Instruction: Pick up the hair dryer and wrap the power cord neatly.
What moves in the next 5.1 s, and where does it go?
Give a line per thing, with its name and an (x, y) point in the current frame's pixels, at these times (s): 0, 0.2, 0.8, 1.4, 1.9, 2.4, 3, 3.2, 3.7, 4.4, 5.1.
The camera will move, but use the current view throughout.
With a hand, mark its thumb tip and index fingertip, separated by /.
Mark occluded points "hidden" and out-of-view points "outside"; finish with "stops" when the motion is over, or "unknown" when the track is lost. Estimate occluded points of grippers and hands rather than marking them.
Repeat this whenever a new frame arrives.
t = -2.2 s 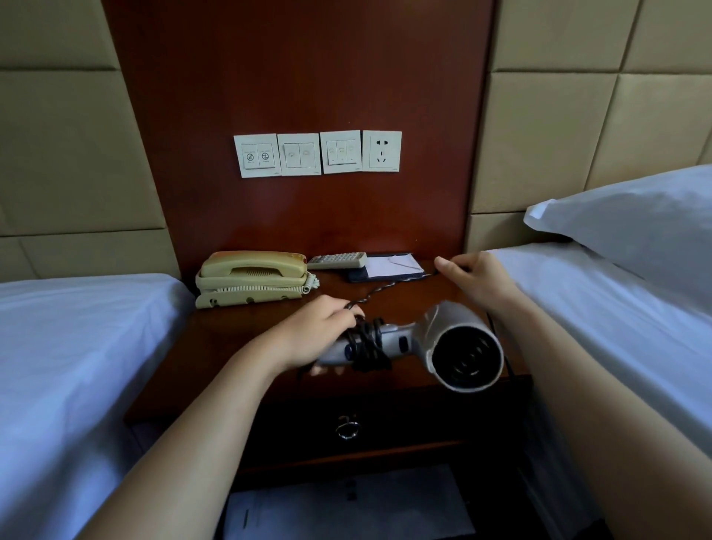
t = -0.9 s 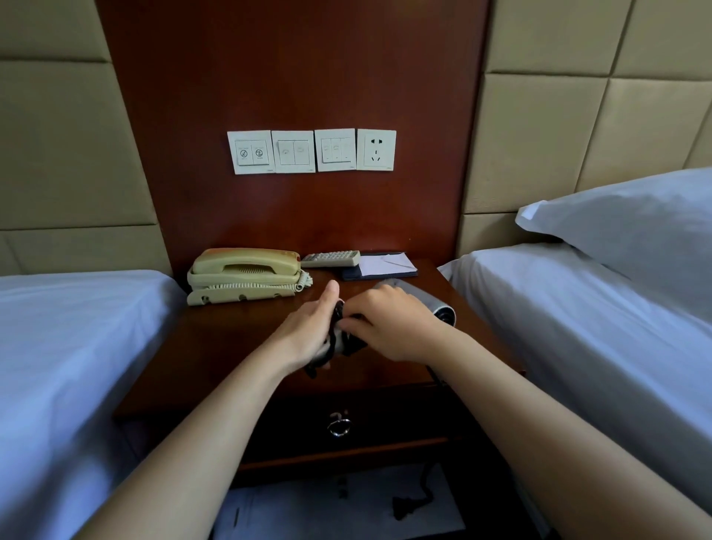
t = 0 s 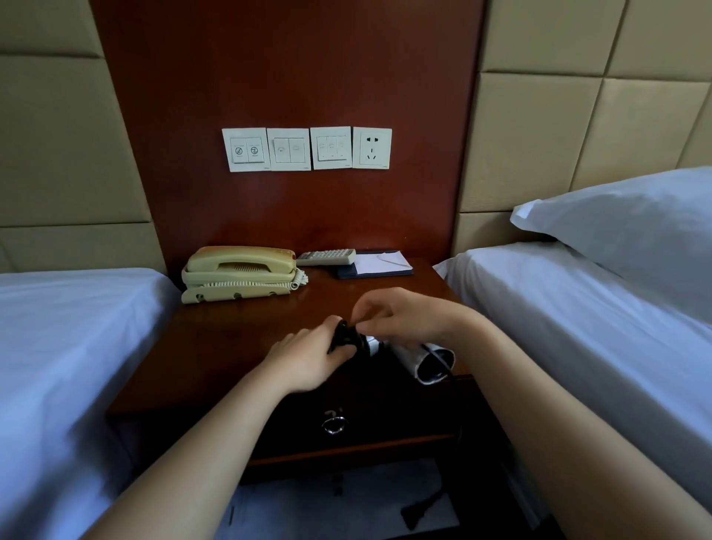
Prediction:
silver hair dryer with black cord: (398, 353) (390, 342) (389, 353) (335, 275) (395, 308) (427, 320) (396, 349) (398, 347) (381, 347) (367, 269) (406, 289)
left hand: (356, 345)/(345, 327) (346, 330)/(341, 323) (344, 317)/(331, 354) (284, 292)/(304, 298) (325, 307)/(320, 329) (366, 337)/(363, 354) (365, 332)/(350, 350) (368, 325)/(350, 340) (341, 316)/(315, 346) (317, 275)/(330, 315) (327, 291)/(328, 330)
right hand: (355, 325)/(351, 325) (385, 314)/(400, 337) (401, 277)/(417, 298) (362, 347)/(376, 372) (327, 344)/(330, 360) (341, 337)/(335, 345) (359, 314)/(364, 334) (365, 313)/(388, 334) (401, 281)/(422, 298) (393, 301)/(408, 326) (326, 317)/(332, 330)

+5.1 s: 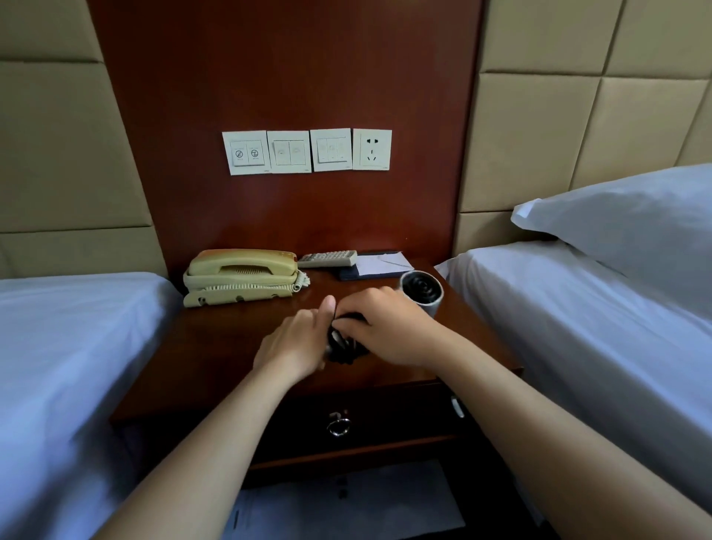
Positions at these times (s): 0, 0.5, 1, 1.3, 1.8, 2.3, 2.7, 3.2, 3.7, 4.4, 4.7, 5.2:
silver hair dryer with black cord: (409, 289) (400, 348) (417, 372) (412, 343) (364, 281) (343, 291) (351, 307) (329, 317) (328, 311) (340, 309) (343, 306) (347, 311)
left hand: (331, 293)/(332, 332) (379, 336)/(359, 346) (363, 330)/(343, 359) (349, 319)/(346, 349) (310, 300)/(323, 321) (291, 309)/(305, 326) (305, 331)/(318, 348) (308, 344)/(313, 326) (304, 326)/(305, 331) (323, 330)/(329, 324) (340, 321)/(331, 324) (342, 306)/(335, 310)
right hand: (331, 319)/(337, 331) (352, 303)/(382, 292) (414, 303)/(434, 309) (439, 314)/(434, 318) (382, 352)/(383, 366) (345, 343)/(346, 338) (344, 332)/(343, 324) (332, 325)/(327, 306) (328, 314)/(336, 315) (347, 317)/(354, 324) (352, 312)/(355, 316) (351, 307)/(352, 314)

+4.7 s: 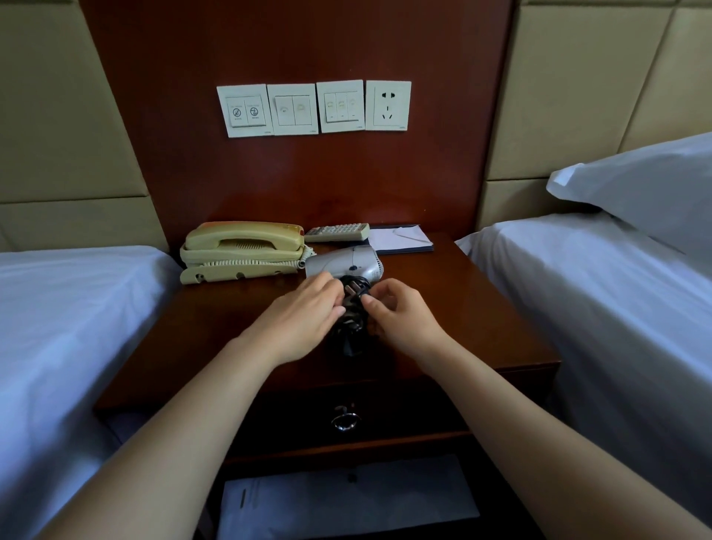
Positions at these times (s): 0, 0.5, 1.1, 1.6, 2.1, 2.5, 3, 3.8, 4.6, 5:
left hand: (346, 304)/(336, 308) (349, 287)/(341, 292) (351, 290)/(346, 299) (346, 304)/(351, 293) (358, 302)/(355, 295) (360, 300)/(367, 303) (362, 303)/(365, 309) (360, 302)/(358, 309) (353, 292)/(359, 303) (336, 295)/(346, 308)
right hand: (361, 294)/(364, 298) (360, 288)/(360, 297) (368, 288)/(366, 296) (365, 294)/(366, 302) (371, 291)/(370, 304) (383, 298)/(379, 313) (385, 303)/(384, 316) (388, 310)/(373, 296) (381, 313)/(370, 315) (381, 309)/(364, 309)

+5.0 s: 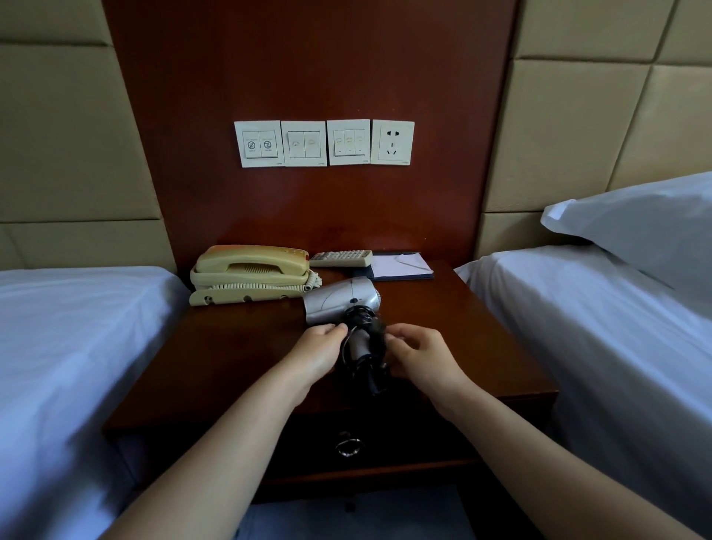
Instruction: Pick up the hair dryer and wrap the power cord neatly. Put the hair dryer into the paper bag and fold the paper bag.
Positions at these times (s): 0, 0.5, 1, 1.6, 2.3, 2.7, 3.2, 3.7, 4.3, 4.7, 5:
silver hair dryer with black cord: (357, 320) (369, 317) (429, 303) (419, 307) stops
white paper bag with gold logo: (352, 518) (352, 518) (352, 518) (352, 518) (352, 518) (352, 518) (352, 518) (352, 518) (331, 519) outside outside
left hand: (343, 321)/(352, 334) (378, 322)/(359, 314) (428, 316)/(410, 301) (419, 325)/(398, 311) (414, 460)/(411, 442) outside outside outside outside outside (273, 512)/(285, 539)
right hand: (386, 336)/(369, 335) (410, 328)/(404, 336) (451, 322)/(457, 342) (447, 329)/(441, 342) (471, 430)/(460, 428) outside outside outside outside outside (387, 512)/(382, 536)

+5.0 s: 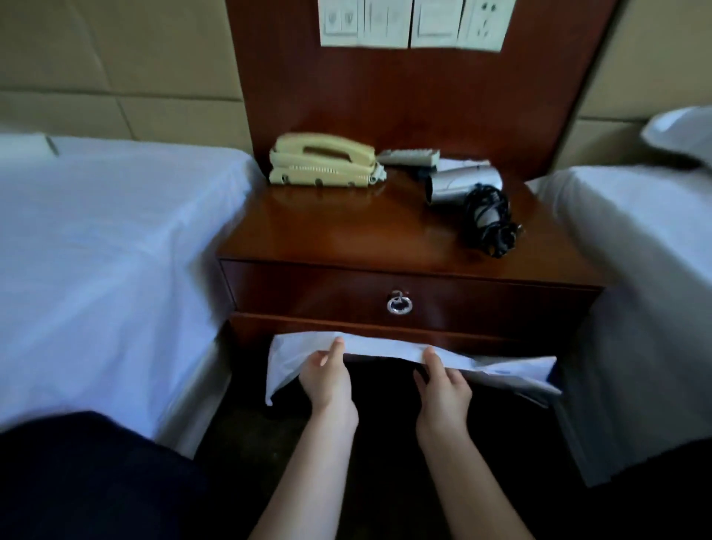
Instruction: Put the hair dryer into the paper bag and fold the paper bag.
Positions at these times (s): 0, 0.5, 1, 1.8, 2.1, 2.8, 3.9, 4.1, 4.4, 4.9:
white paper bag with gold logo: (395, 350) (415, 336) (352, 49) (279, 94) (280, 134) (273, 154) (275, 163) (278, 166) (282, 177) (284, 172)
left hand: (336, 336)/(344, 351) (339, 208)/(341, 234) outside (227, 97)/(225, 98) (228, 168)/(231, 168) (276, 190)/(266, 186) (316, 202)/(324, 207) (314, 204)/(324, 204) (317, 211)/(322, 213) (307, 178)/(298, 182)
right hand: (425, 351)/(420, 362) (482, 227)/(484, 258) outside (309, 127)/(328, 126) (315, 175)/(329, 184) (397, 205)/(389, 191) (354, 214)/(347, 214) (379, 217)/(388, 235) (349, 237)/(343, 234) (330, 225)/(321, 193)

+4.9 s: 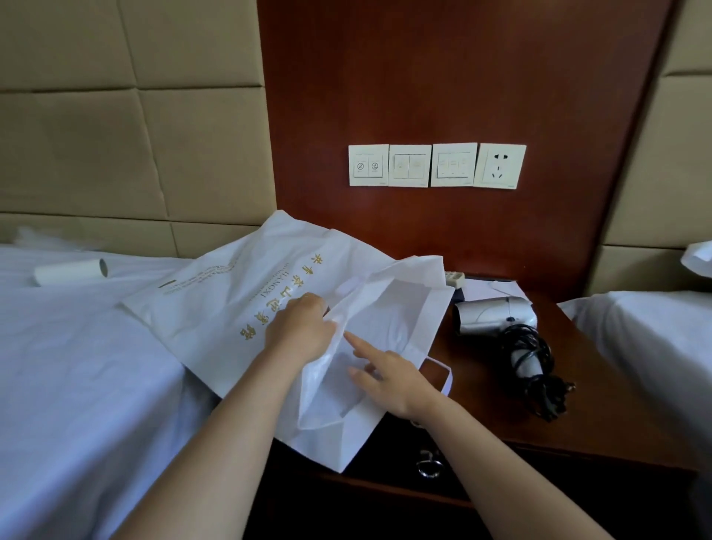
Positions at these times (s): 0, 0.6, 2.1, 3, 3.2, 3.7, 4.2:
silver hair dryer with black cord: (515, 340) (515, 340) (515, 340) (521, 341) (525, 344) (586, 283) (590, 333)
white paper bag with gold logo: (306, 312) (322, 319) (331, 332) (367, 374) (365, 378) (363, 382) (390, 390)
left hand: (329, 317)/(319, 319) (286, 203)/(260, 230) (334, 173)/(328, 197) (354, 229)/(345, 251) (349, 239)/(343, 262) (351, 238)/(349, 260) (368, 201)/(374, 228)
right hand: (350, 367)/(342, 329) (354, 355)/(350, 356) (436, 289)/(426, 300) (500, 339)/(511, 351) (498, 330)/(514, 350) (596, 270)/(582, 299) (610, 308)/(545, 334)

